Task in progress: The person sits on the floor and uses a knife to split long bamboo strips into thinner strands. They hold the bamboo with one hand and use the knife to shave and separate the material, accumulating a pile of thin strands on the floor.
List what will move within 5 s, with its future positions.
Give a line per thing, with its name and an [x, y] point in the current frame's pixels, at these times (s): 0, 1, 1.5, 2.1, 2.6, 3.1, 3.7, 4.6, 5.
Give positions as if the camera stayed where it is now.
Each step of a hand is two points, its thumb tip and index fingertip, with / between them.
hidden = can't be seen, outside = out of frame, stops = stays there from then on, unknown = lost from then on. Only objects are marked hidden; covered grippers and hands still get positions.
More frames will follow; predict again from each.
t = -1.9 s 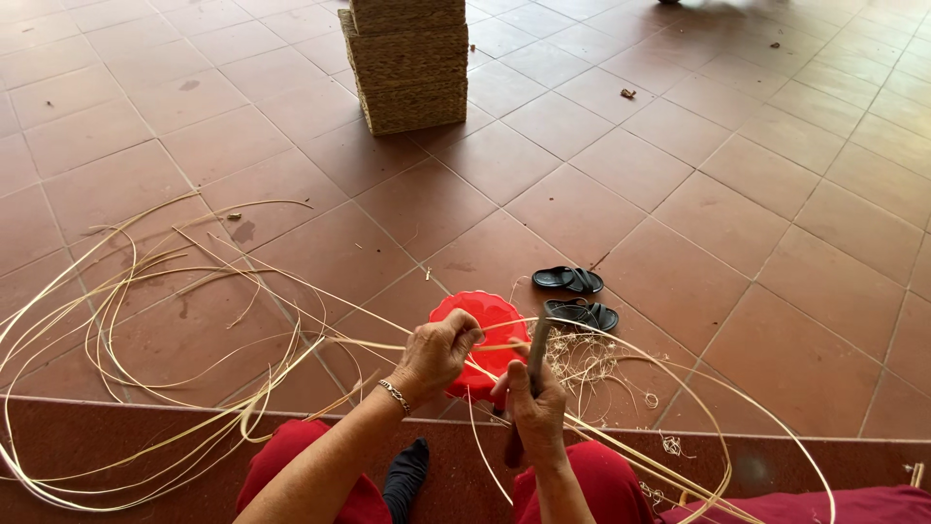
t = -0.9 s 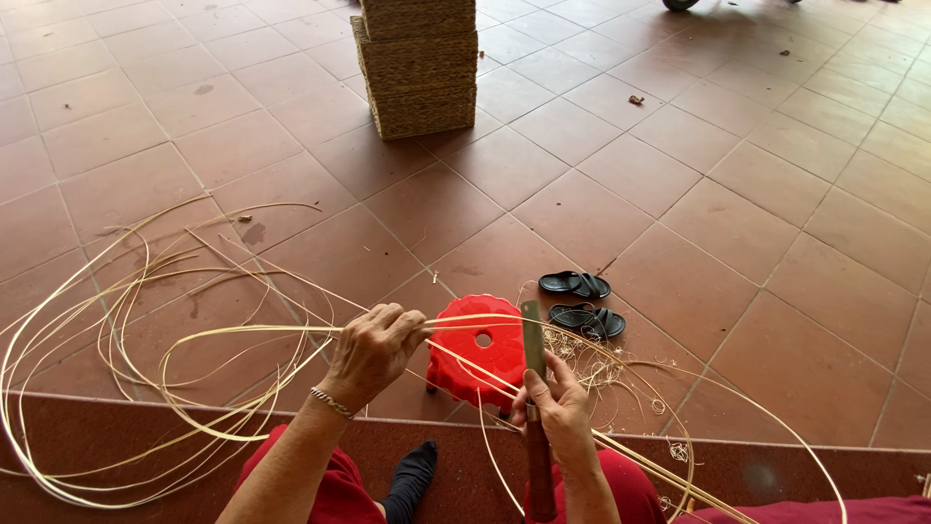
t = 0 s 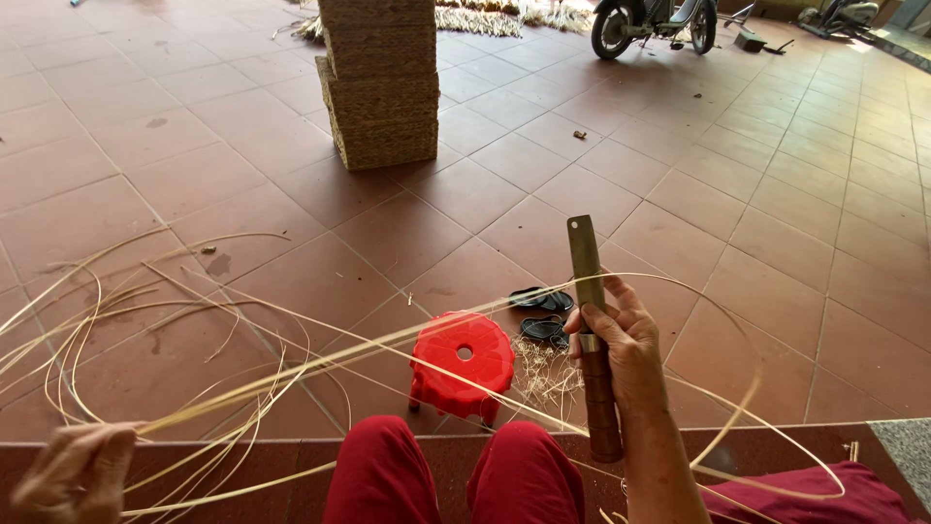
knife with wooden handle: [594, 339] [520, 441] [526, 440] [564, 427] [588, 428] [590, 437] [519, 469] [690, 448] [520, 491]
long thin bamboo strip: [364, 349] [502, 430] [481, 438] [464, 439] [451, 445] [470, 461] [508, 457] [439, 460] [466, 453]
left hand: [129, 426]/[139, 433] [484, 436]/[490, 436] [454, 453]/[460, 458] [373, 492]/[380, 489] [307, 499]/[316, 492] [284, 502]/[292, 469] [490, 466]/[492, 471] [408, 484]/[411, 486] [446, 471]/[448, 472]
right hand: [591, 305]/[593, 272] [513, 449]/[506, 413] [520, 441]/[511, 410] [557, 412]/[545, 398] [583, 409]/[570, 396] [582, 421]/[569, 405] [512, 467]/[504, 429] [698, 414]/[686, 408] [518, 483]/[505, 441]

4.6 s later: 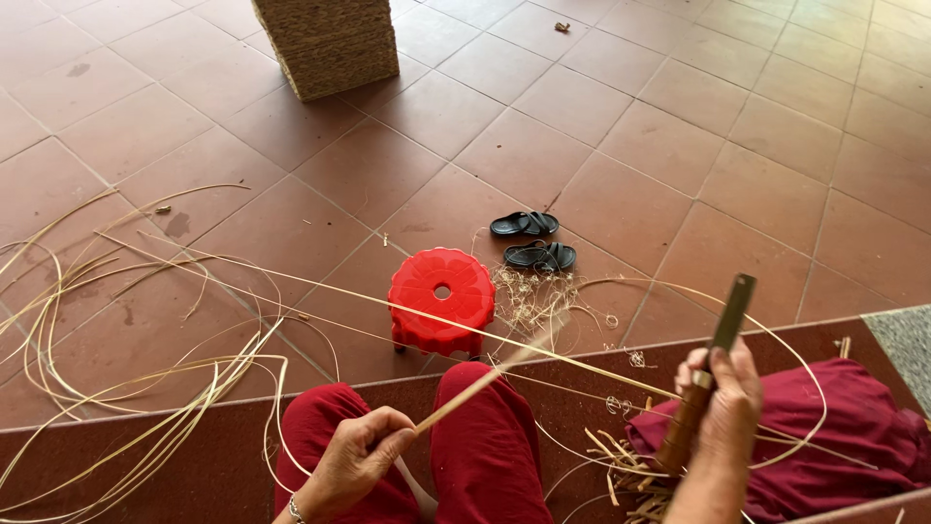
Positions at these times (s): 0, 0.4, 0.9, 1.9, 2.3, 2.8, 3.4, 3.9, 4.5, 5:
knife with wooden handle: [704, 376] [528, 435] [484, 461] [539, 439] [577, 421] [509, 460] [513, 443] [504, 450] [494, 434] [509, 339]
long thin bamboo strip: [444, 410] [471, 400] [447, 437] [445, 443] [458, 450] [436, 424] [415, 423] [391, 414] [353, 379] [324, 477]
left hand: [414, 438]/[418, 438] [452, 420]/[455, 420] [429, 453]/[435, 456] [360, 495]/[367, 497] [355, 494]/[362, 494] [411, 439]/[415, 432] [412, 444]/[423, 418] [366, 406]/[375, 401] [346, 418]/[364, 407] outside
right hand: [714, 342]/[700, 335] [525, 429]/[509, 387] [476, 447]/[465, 423] [536, 411]/[530, 385] [580, 385]/[573, 370] [505, 447]/[487, 403] [519, 436]/[499, 396] [507, 458]/[491, 410] [483, 447]/[470, 400] [493, 317]/[491, 277]

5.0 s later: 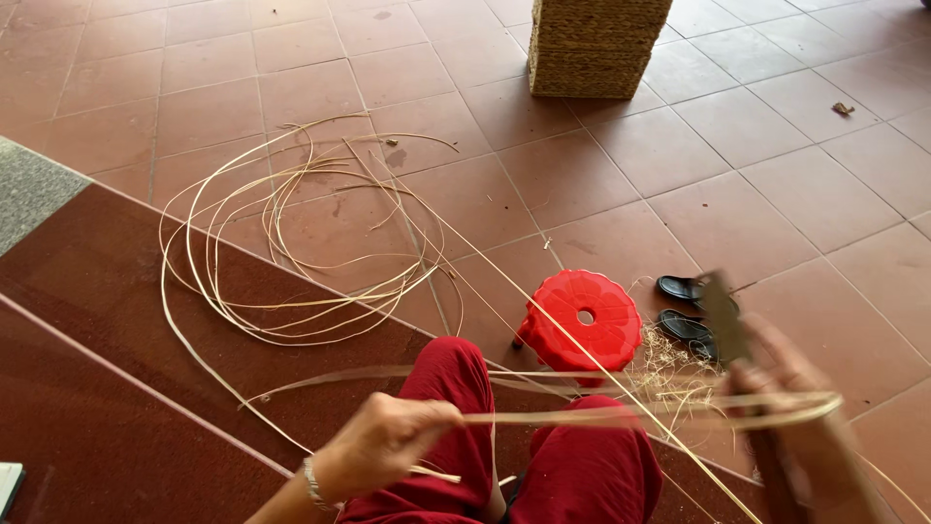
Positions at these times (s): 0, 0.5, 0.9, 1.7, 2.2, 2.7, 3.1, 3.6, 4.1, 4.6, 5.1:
knife with wooden handle: [748, 400] [682, 472] outside outside outside outside outside outside outside outside outside
long thin bamboo strip: [538, 418] [611, 253] [579, 442] [593, 496] [549, 485] [541, 482] [537, 482] [520, 467] [495, 453] [535, 478] [540, 475]
left hand: [444, 429]/[463, 420] [463, 350]/[476, 345] [530, 434]/[537, 438] [504, 486]/[509, 480] [471, 475]/[477, 471] [464, 467]/[468, 460] [443, 462]/[450, 455] [364, 423]/[378, 413] [326, 405]/[337, 391] [523, 486]/[534, 451] [493, 470]/[494, 467]

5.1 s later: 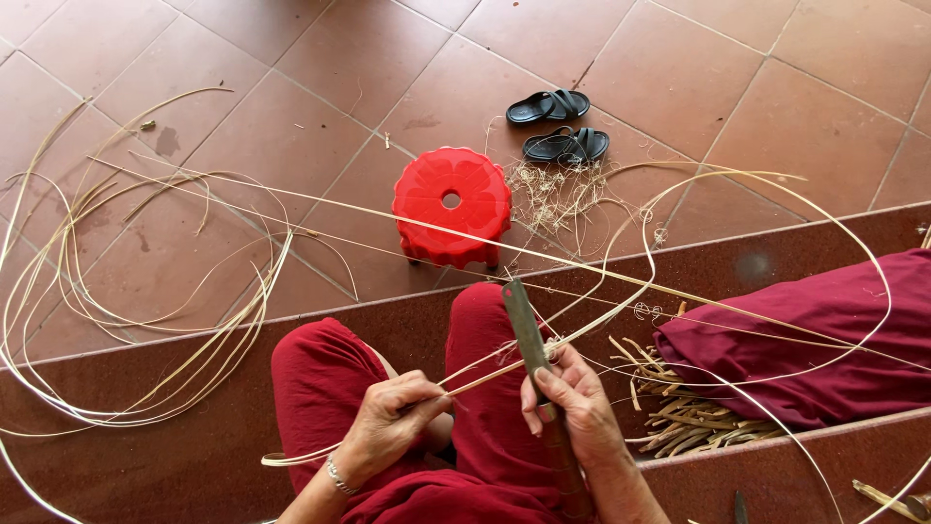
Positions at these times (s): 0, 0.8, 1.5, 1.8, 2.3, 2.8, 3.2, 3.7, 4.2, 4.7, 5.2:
knife with wooden handle: [544, 397] [621, 363] [578, 392] [517, 399] [541, 387] [592, 368] [506, 401] [547, 380] [599, 359] [596, 365] [543, 389]
long thin bamboo strip: [487, 378] [483, 357] [444, 332] [459, 353] [465, 364] [461, 364] [467, 373] [477, 365] [475, 359] [468, 358] [502, 360]
left hand: [445, 403]/[444, 400] [356, 411]/[361, 410] [408, 372]/[420, 379] [425, 387]/[440, 383] [388, 414]/[399, 409] [328, 431]/[345, 413] [447, 404]/[452, 389] [412, 412]/[418, 408] [367, 421]/[377, 417] [385, 405]/[381, 352] [474, 380]/[474, 372]
right hand: [539, 369]/[535, 365] [621, 329]/[618, 321] [580, 367]/[548, 326] [518, 383]/[489, 342] [533, 358]/[521, 337] [593, 336]/[588, 317] [503, 380]/[495, 357] [542, 352]/[537, 329] [597, 327]/[597, 315] [591, 334]/[589, 321] [540, 362]/[532, 341]

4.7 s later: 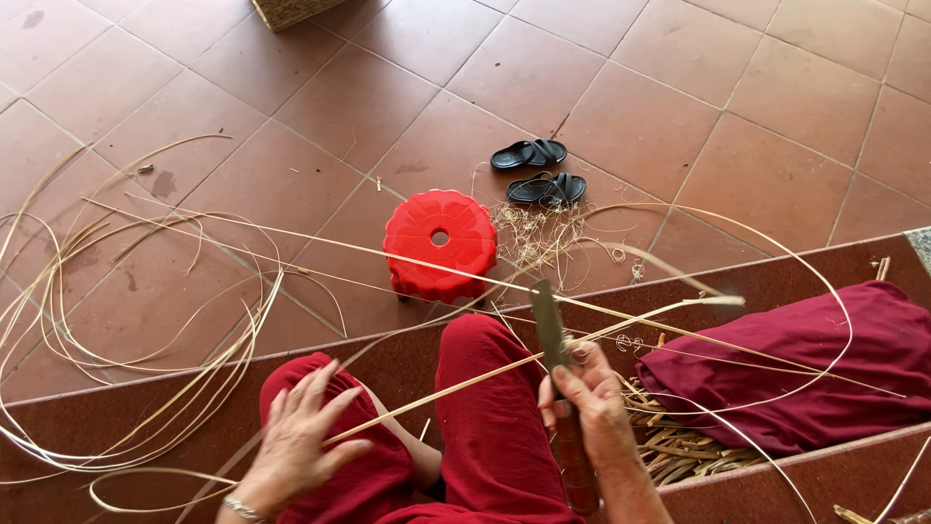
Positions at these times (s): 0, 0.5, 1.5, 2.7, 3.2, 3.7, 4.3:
knife with wooden handle: [561, 397] [513, 421] [603, 366] [590, 376] [615, 372] [649, 362] [611, 390]
long thin bamboo strip: [444, 393] [475, 394] [476, 355] [509, 379] [508, 386] [503, 379] [464, 331]
left hand: [365, 442]/[362, 389] [448, 413]/[449, 405] [362, 422]/[368, 414] [437, 425]/[443, 426] [405, 444]/[412, 441] [364, 449]/[371, 445] [413, 389]/[427, 377]
right hand: [556, 368]/[555, 356] [510, 395]/[503, 375] [600, 338]/[603, 322] [591, 348]/[593, 322] [617, 344]/[617, 318] [653, 328]/[652, 306] [619, 354]/[591, 321]

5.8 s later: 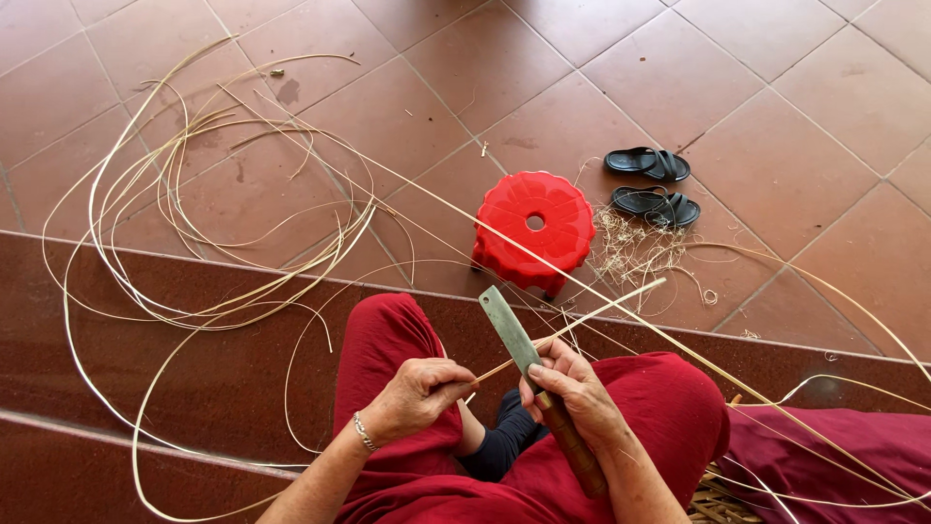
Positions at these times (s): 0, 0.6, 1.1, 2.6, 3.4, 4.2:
knife with wooden handle: [543, 390] [580, 371] [553, 385] [537, 389] [559, 378] [601, 348]
long thin bamboo strip: [495, 371] [486, 367] [487, 349] [487, 369] [478, 377] [505, 356]
left hand: [470, 389]/[473, 383] [406, 409]/[408, 402] [445, 378]/[452, 369] [459, 394]/[462, 387] [416, 422]/[418, 415] [426, 401]/[435, 396]
right hand: [534, 362]/[527, 356] [578, 344]/[570, 337] [548, 358]/[530, 326] [528, 366]/[521, 350] [553, 353]/[548, 334] [602, 321]/[597, 295]

